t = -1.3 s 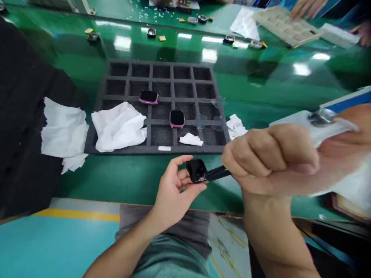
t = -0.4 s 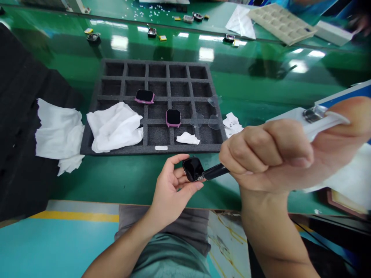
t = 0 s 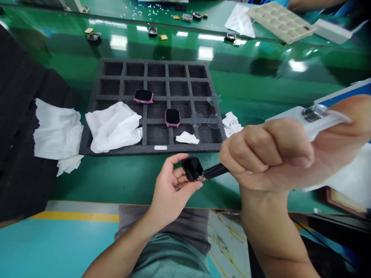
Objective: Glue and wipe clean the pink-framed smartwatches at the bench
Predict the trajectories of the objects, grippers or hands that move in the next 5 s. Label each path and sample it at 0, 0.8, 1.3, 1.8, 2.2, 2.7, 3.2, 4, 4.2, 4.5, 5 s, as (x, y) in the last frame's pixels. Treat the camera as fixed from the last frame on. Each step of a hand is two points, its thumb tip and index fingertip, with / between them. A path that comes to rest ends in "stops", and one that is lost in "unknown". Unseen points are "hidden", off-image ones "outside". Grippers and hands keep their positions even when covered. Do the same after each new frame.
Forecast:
black glue syringe with white plunger: (262, 150) (266, 148) (271, 146) (274, 144) (275, 141) (267, 140) (269, 139) (271, 138) (272, 138) (270, 138) (267, 139)
left hand: (204, 184)/(186, 159) (203, 183)/(185, 159) (202, 181)/(184, 158) (201, 182)/(184, 159) (201, 184)/(186, 160) (205, 186)/(192, 163) (204, 186)/(191, 164) (202, 186)/(189, 163) (202, 186)/(189, 163) (203, 186)/(190, 164) (205, 186)/(193, 164)
right hand: outside/(303, 164) (367, 102)/(304, 161) outside/(310, 159) outside/(312, 160) outside/(315, 150) outside/(296, 152) (369, 101)/(294, 149) (360, 111)/(301, 149) (367, 110)/(300, 148) (356, 107)/(297, 148) (368, 107)/(293, 147)

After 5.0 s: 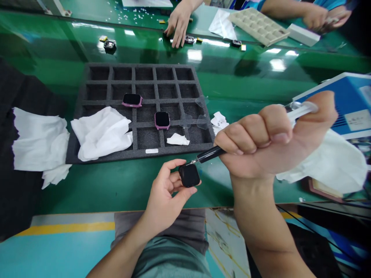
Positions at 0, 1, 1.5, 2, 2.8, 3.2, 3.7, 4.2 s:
black glue syringe with white plunger: (251, 137) (256, 135) (257, 135) stops
left hand: (198, 187)/(185, 166) (194, 187)/(180, 166) (194, 187)/(179, 165) stops
right hand: (332, 103)/(275, 143) (344, 101)/(280, 141) (341, 102)/(281, 142) (317, 105)/(286, 140) (347, 103)/(287, 141) (317, 107)/(281, 141) (330, 108)/(287, 142) (335, 110)/(288, 143)

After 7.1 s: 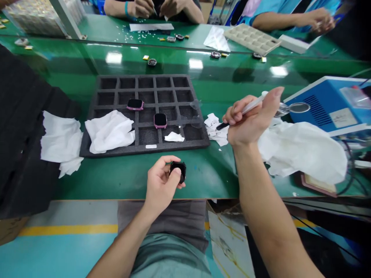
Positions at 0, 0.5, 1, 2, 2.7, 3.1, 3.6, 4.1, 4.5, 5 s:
black smartwatch: (179, 171) (180, 171) (181, 170) (182, 170) (181, 174) (181, 173) (181, 170) (187, 166) (190, 168) (190, 168)
black glue syringe with white plunger: (243, 112) (249, 111) (246, 117) (240, 130) (256, 114) (249, 116) (246, 123) (243, 132) (231, 137) (230, 138)
left hand: (184, 167)/(179, 163) (185, 166)/(180, 163) (187, 171)/(183, 163) (188, 170)/(184, 163) (184, 167)/(183, 167) (184, 168)/(183, 167) (186, 172)/(182, 163) (191, 178)/(186, 157) (192, 178)/(189, 158) (192, 179)/(189, 158)
right hand: (295, 81)/(241, 115) (321, 78)/(249, 115) unknown

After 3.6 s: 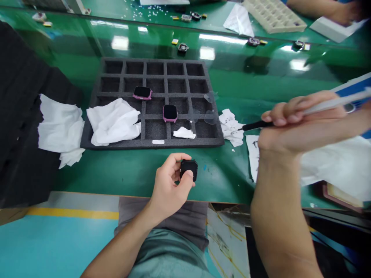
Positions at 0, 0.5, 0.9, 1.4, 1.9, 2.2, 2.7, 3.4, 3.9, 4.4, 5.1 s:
black smartwatch: (189, 170) (196, 166) (199, 167) stops
black glue syringe with white plunger: (277, 121) (272, 131) (257, 138) (256, 138) (254, 138) stops
left hand: (195, 172)/(191, 162) (200, 179)/(195, 155) (200, 179)/(198, 156) stops

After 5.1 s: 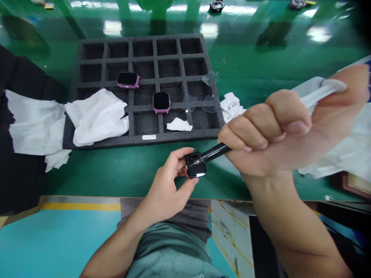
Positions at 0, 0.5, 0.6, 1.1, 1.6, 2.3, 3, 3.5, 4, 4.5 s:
black smartwatch: (196, 165) (195, 165) (195, 165) (195, 165) (195, 165) (195, 165) (195, 165) (190, 165) (186, 167) (186, 172)
black glue syringe with white plunger: (257, 129) (257, 130) (257, 130) (256, 132) (257, 133) (256, 134) (274, 130) (287, 111) (301, 91) (297, 91)
left hand: (197, 178)/(194, 152) (197, 178)/(194, 152) (197, 178)/(194, 152) (197, 179)/(194, 152) (196, 178)/(194, 152) (197, 179)/(194, 152) (197, 179)/(194, 152) (186, 173)/(189, 151) (185, 165)/(185, 154) (194, 172)/(188, 162)
right hand: (346, 72)/(298, 133) (345, 76)/(298, 135) (344, 76)/(297, 136) (347, 79)/(296, 136) (347, 80)/(297, 138) outside/(295, 143) outside/(283, 126) unknown

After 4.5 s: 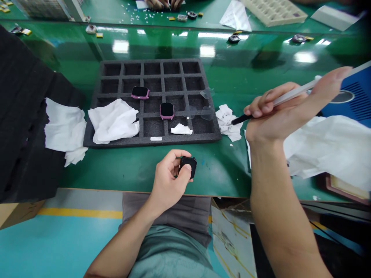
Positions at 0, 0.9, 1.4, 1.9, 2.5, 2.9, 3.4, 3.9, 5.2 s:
black smartwatch: (188, 167) (186, 168) (186, 168) (184, 161) (184, 157) (186, 156) (190, 158) (203, 168) (138, 173)
black glue syringe with white plunger: (271, 103) (268, 104) (268, 105) (269, 104) (268, 105) (266, 105) (277, 96) (275, 168) (178, 149)
pink-framed smartwatch: (167, 110) (167, 110) (167, 110) (167, 110) (167, 110) (167, 110) (167, 110) (167, 110) (144, 140)
left hand: (195, 167)/(190, 159) (190, 164)/(189, 162) (190, 164)/(189, 163) (192, 165)/(185, 155) (195, 168)/(184, 149) (194, 174)/(185, 149) (194, 170)/(187, 149) (191, 173)/(197, 152) (145, 168)/(138, 142)
right hand: outside/(272, 106) outside/(270, 108) outside/(270, 106) (360, 73)/(270, 107) (348, 71)/(271, 106) (355, 71)/(272, 103) (330, 66)/(265, 97) (250, 171)/(245, 163) (154, 150)/(141, 93)

